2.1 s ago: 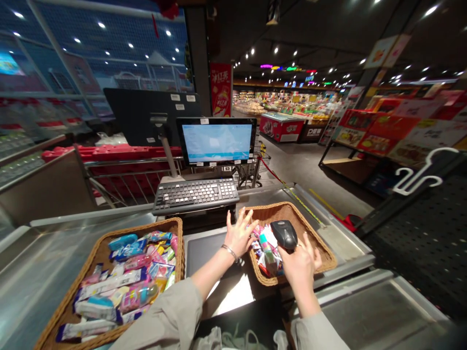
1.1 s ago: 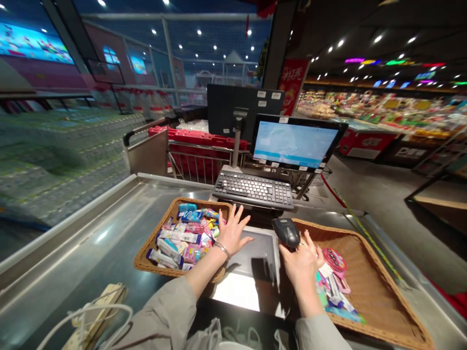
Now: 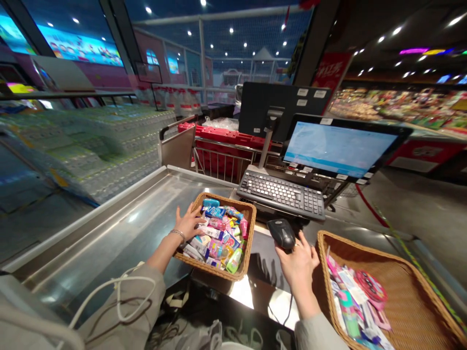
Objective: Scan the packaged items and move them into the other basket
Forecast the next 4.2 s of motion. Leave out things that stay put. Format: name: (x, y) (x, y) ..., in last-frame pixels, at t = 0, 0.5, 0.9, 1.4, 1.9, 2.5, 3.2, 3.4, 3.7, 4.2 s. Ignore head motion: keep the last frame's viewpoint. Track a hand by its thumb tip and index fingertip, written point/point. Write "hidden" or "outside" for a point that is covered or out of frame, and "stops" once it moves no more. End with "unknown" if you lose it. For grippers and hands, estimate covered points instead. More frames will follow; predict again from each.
black barcode scanner: (282, 234) (281, 234) (281, 236) (278, 235) (276, 235) (272, 237) (275, 241) (275, 241) (277, 244) (284, 245)
long white packet with purple ends: (209, 231) (209, 231) (209, 231) (215, 225) (231, 221) (249, 218) (256, 220) (258, 220) (260, 220) (266, 220)
left hand: (204, 232)/(206, 222) (203, 234)/(204, 226) (203, 233)/(205, 228) (210, 227)/(212, 224) (226, 223)/(226, 219) (243, 221)/(241, 218) (249, 223)/(247, 218) (251, 224)/(249, 219) (253, 224)/(251, 219) (259, 223)/(256, 219)
right hand: (279, 243)/(282, 240) (277, 242)/(281, 240) (278, 244)/(282, 241) (276, 244)/(278, 240) (275, 247)/(276, 239) (274, 248)/(273, 240) (277, 253)/(274, 245) (278, 255)/(275, 246) (280, 257)/(277, 248) (288, 259)/(285, 250)

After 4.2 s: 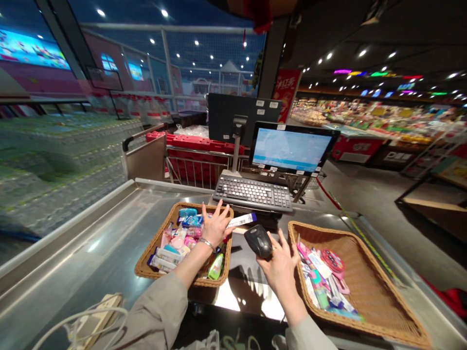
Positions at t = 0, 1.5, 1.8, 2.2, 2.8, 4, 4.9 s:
black barcode scanner: (258, 241) (334, 263) (354, 275) (376, 291) (371, 285) (268, 234) (255, 226)
long white packet with purple ends: (240, 221) (292, 241) (301, 255) (320, 261) (322, 265) stops
left hand: (235, 225)/(232, 222) (289, 241)/(286, 238) (302, 255)/(298, 246) (318, 263)/(316, 257) (313, 249)/(320, 241) (212, 229)/(213, 220) (185, 229)/(191, 218)
right hand: (263, 253)/(260, 245) (327, 269)/(332, 267) (348, 280)/(352, 283) (368, 297)/(371, 297) (363, 289)/(365, 294) (266, 242)/(269, 241) (252, 233)/(257, 231)

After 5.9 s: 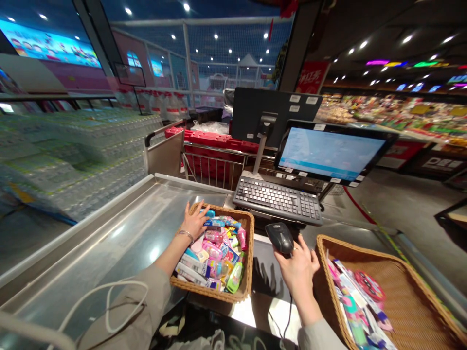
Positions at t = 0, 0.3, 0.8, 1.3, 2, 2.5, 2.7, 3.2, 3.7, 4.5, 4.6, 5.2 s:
black barcode scanner: (279, 238) (279, 239) (279, 245) (277, 249) (282, 251) (308, 253) (320, 256) (352, 271) (391, 294) (446, 331) (452, 335) (447, 329)
blue snack packet: (214, 223) (222, 221) (241, 223) (254, 226) (258, 226) (270, 231) (279, 234) (300, 243) (325, 259) (345, 276) (347, 275) (342, 264)
left hand: (206, 224)/(211, 220) (213, 225)/(217, 220) (234, 228)/(238, 222) (247, 231)/(249, 224) (251, 231)/(255, 225) (262, 235)/(269, 227) (270, 237)/(278, 230) (293, 244)/(303, 238) (323, 258)/(333, 254) (350, 279)/(361, 275) (353, 279)/(365, 272) (352, 274)/(351, 249)
right hand: (278, 246)/(282, 243) (278, 250)/(282, 245) (281, 257)/(281, 248) (281, 263)/(279, 254) (287, 266)/(285, 258) (309, 266)/(308, 261) (320, 269)/(320, 263) (349, 281)/(353, 277) (384, 300)/(385, 298) (436, 337)/(433, 338) (443, 342)/(440, 342) (434, 334)/(434, 337)

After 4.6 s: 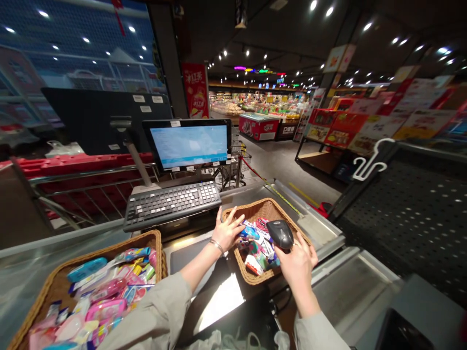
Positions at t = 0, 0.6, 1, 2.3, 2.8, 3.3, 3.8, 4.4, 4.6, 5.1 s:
black barcode scanner: (280, 234) (279, 232) (259, 227) (190, 246) (187, 247) (187, 247) (187, 247) (189, 248) (192, 247) (196, 245)
pink oblong package: (109, 290) (109, 290) (109, 290) (109, 290) (109, 290) (109, 290) (109, 292) (123, 271) (135, 262) (160, 245)
left hand: (242, 235)/(247, 225) (240, 233)/(237, 215) (224, 240)/(219, 220) (104, 299)/(102, 279) (85, 316)/(102, 291) (110, 305)/(105, 296) (104, 300)/(103, 295) (118, 281)/(118, 272) (129, 271)/(129, 263) (153, 256)/(152, 247)
right hand: (276, 242)/(280, 242) (274, 240)/(278, 241) (254, 234)/(260, 236) (186, 258)/(195, 252) (182, 258)/(191, 253) (182, 258)/(192, 253) (183, 260)/(191, 253) (186, 260)/(193, 254) (191, 259)/(196, 253) (197, 257)/(201, 250)

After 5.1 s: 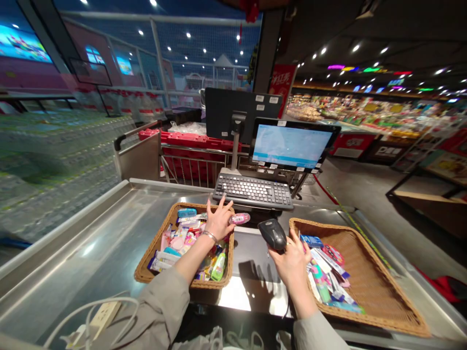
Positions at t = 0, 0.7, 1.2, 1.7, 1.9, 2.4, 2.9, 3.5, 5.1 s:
black barcode scanner: (272, 234) (275, 236) (276, 238) (275, 239) (275, 239) (276, 240) (290, 243) (324, 253) (371, 271)
pink oblong package: (240, 219) (250, 216) (255, 217) (256, 218) (256, 217) (257, 217) (266, 222) (290, 234) hidden
left hand: (234, 224)/(235, 217) (245, 222)/(247, 216) (249, 223)/(251, 216) (250, 223)/(252, 217) (250, 223)/(252, 217) (252, 222)/(254, 215) (261, 225)/(264, 218) (286, 236)/(291, 229) (322, 256)/(324, 238)
right hand: (273, 245)/(274, 240) (275, 248)/(275, 241) (278, 251)/(276, 247) (278, 252)/(277, 248) (278, 252)/(276, 248) (278, 253)/(277, 247) (290, 254)/(291, 246) (320, 262)/(322, 262) (362, 275)/(367, 279)

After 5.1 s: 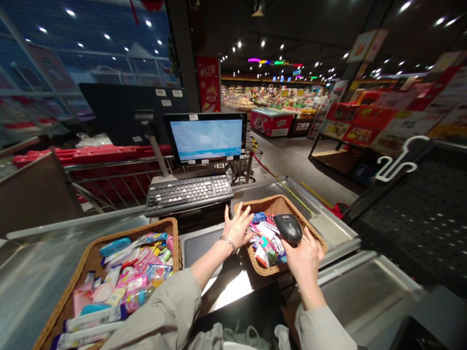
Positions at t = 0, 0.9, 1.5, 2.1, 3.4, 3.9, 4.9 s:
black barcode scanner: (287, 228) (229, 221) (206, 226) (204, 224) (202, 227) stops
small light-blue packet: (153, 238) (153, 238) (153, 238) (153, 238) (152, 250) (159, 260) (163, 265)
left hand: (257, 233)/(256, 216) (197, 240)/(192, 224) (156, 252)/(150, 238) (148, 249)/(146, 237) (156, 257)/(152, 253) (157, 267)/(151, 259) (160, 274)/(156, 262)
right hand: (281, 235)/(287, 236) (225, 230)/(231, 228) (203, 236)/(210, 232) (200, 234)/(207, 230) (198, 236)/(206, 231) (200, 238)/(207, 232) (199, 241)/(206, 235)

